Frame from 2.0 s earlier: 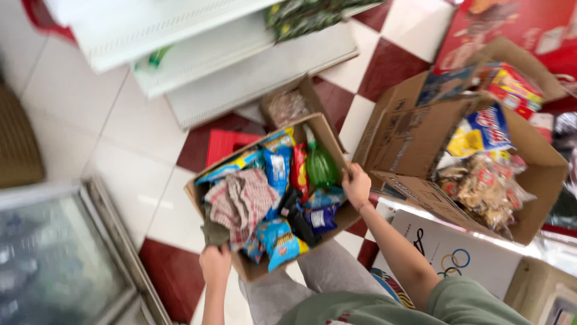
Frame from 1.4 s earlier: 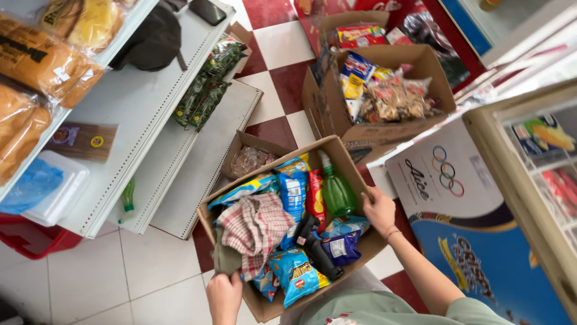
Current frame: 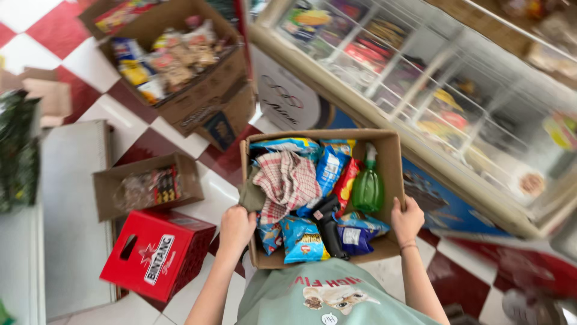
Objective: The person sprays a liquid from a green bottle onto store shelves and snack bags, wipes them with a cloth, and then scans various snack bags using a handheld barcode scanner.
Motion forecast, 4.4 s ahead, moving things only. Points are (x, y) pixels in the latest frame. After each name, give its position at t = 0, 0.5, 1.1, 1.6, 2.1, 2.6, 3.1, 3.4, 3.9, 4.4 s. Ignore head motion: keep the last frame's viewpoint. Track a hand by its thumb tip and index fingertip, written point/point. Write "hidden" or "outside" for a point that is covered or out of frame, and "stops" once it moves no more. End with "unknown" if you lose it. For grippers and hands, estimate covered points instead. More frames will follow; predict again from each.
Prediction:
open cardboard box of snacks: (322, 199) (311, 190) (319, 196) (337, 182) (345, 165) (346, 161) (350, 166) stops
black handheld barcode scanner: (328, 225) (328, 225) (328, 225) (328, 225) (328, 225) (328, 225) (328, 225) (328, 225) (356, 199) (367, 202)
olive green cloth: (252, 195) (263, 147) (285, 139) (293, 135) (297, 126) (299, 123) (306, 123) stops
dark blue snack bag: (355, 238) (355, 238) (355, 238) (355, 238) (355, 238) (355, 238) (355, 238) (353, 225) (350, 226) (366, 221)
left hand: (253, 213)/(246, 217) (256, 159)/(249, 159) (274, 148)/(269, 146) (286, 147)/(278, 144) (293, 141)/(286, 140) (297, 138)/(291, 136) (314, 159)/(327, 142) (317, 162)/(322, 149) (326, 178)/(334, 158) (338, 204)/(343, 194)
right hand: (397, 199)/(401, 194) (378, 235)/(383, 234) (362, 260)/(368, 260) (390, 243)/(396, 243) (409, 234)/(415, 232) (410, 233)/(416, 230) (394, 225)/(404, 219) (331, 198)/(349, 207) (330, 199)/(344, 205) (327, 206)/(335, 196)

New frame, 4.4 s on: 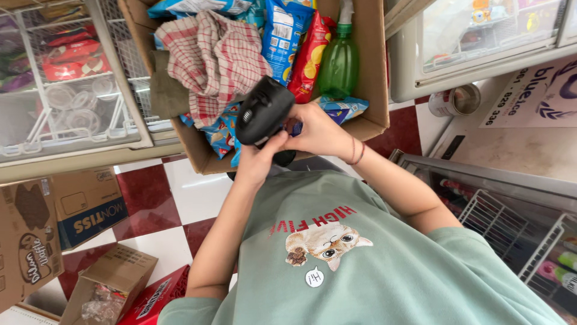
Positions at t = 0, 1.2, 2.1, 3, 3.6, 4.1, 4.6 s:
green spray bottle: (339, 61) (367, 85) (463, 309) outside hidden hidden hidden
black handheld barcode scanner: (265, 116) (321, 80) hidden (399, 131) stops
dark blue snack bag: (316, 122) (325, 162) stops
left hand: (285, 133)/(280, 116) (289, 98)/(310, 60) (400, 214)/(422, 171) outside unknown
right hand: (279, 148)/(275, 129) (340, 104)/(380, 68) (407, 264)/(451, 238) outside unknown

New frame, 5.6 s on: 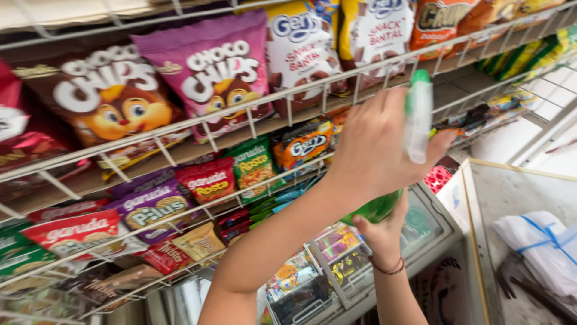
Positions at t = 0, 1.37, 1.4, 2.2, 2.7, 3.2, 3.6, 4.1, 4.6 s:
green spray bottle: (386, 190) (265, 269) (259, 273) outside (300, 283) (423, 221) (491, 188) (462, 213) (416, 222)
left hand: (451, 138)/(410, 106) (248, 224)/(224, 219) (237, 228)/(216, 224) (205, 293)/(183, 285) (313, 244)/(292, 229) (445, 186)/(424, 173) (522, 158)/(499, 145) (477, 182)/(457, 176) (413, 191)/(396, 187)
right hand: (353, 216)/(387, 167) (273, 307)/(259, 232) (269, 311)/(253, 236) outside/(242, 291) (300, 318)/(315, 257) (398, 254)/(415, 213) (457, 220)/(476, 190) (444, 239)/(451, 213) (409, 257)/(400, 218)

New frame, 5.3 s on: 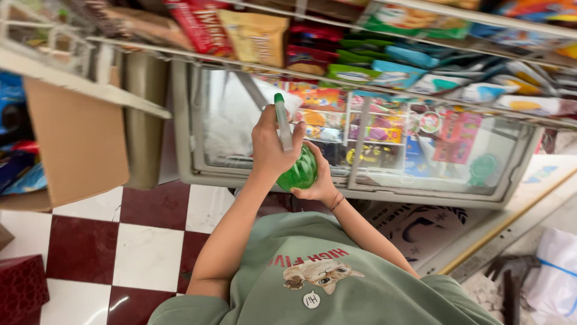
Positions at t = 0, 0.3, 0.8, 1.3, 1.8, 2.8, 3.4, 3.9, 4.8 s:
green spray bottle: (296, 162) (239, 162) (183, 156) (85, 123) (111, 130) (71, 151) stops
olive green cloth: hidden hidden hidden hidden hidden outside outside outside (181, 227)
left hand: (303, 122)/(287, 113) (193, 121)/(178, 116) (42, 153)/(3, 124) outside (34, 186)/(17, 176) outside outside outside (136, 233)/(162, 222)
right hand: (292, 189)/(301, 140) (214, 191)/(221, 140) (116, 194)/(115, 142) (15, 155)/outside (42, 165)/outside outside outside outside (220, 228)/(225, 212)

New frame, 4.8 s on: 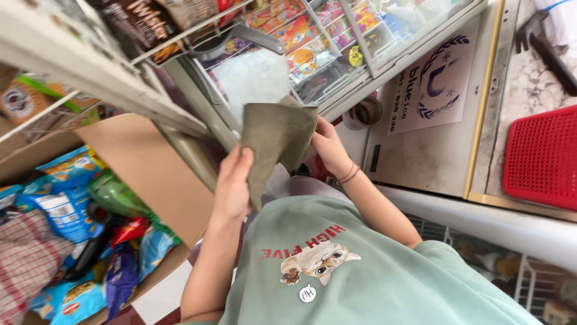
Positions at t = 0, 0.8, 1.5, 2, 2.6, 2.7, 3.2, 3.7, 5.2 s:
olive green cloth: (275, 140) (316, 82) outside hidden hidden hidden hidden outside outside
left hand: (248, 150)/(260, 135) (340, 124)/(313, 54) outside unknown
right hand: (305, 130)/(298, 114) (325, 77)/(311, 69) outside unknown

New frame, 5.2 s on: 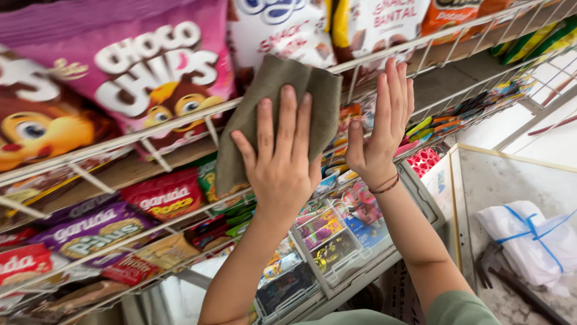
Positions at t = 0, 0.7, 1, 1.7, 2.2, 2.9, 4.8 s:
olive green cloth: (281, 117) (376, 82) (409, 68) (465, 59) outside outside hidden
left hand: (312, 137)/(300, 96) (401, 105)/(403, 62) (428, 91)/(437, 49) (451, 116)/(424, 51) outside outside unknown
right hand: (356, 114)/(385, 73) (433, 102)/(460, 63) (456, 96)/(479, 58) (507, 88)/(524, 44) outside outside unknown

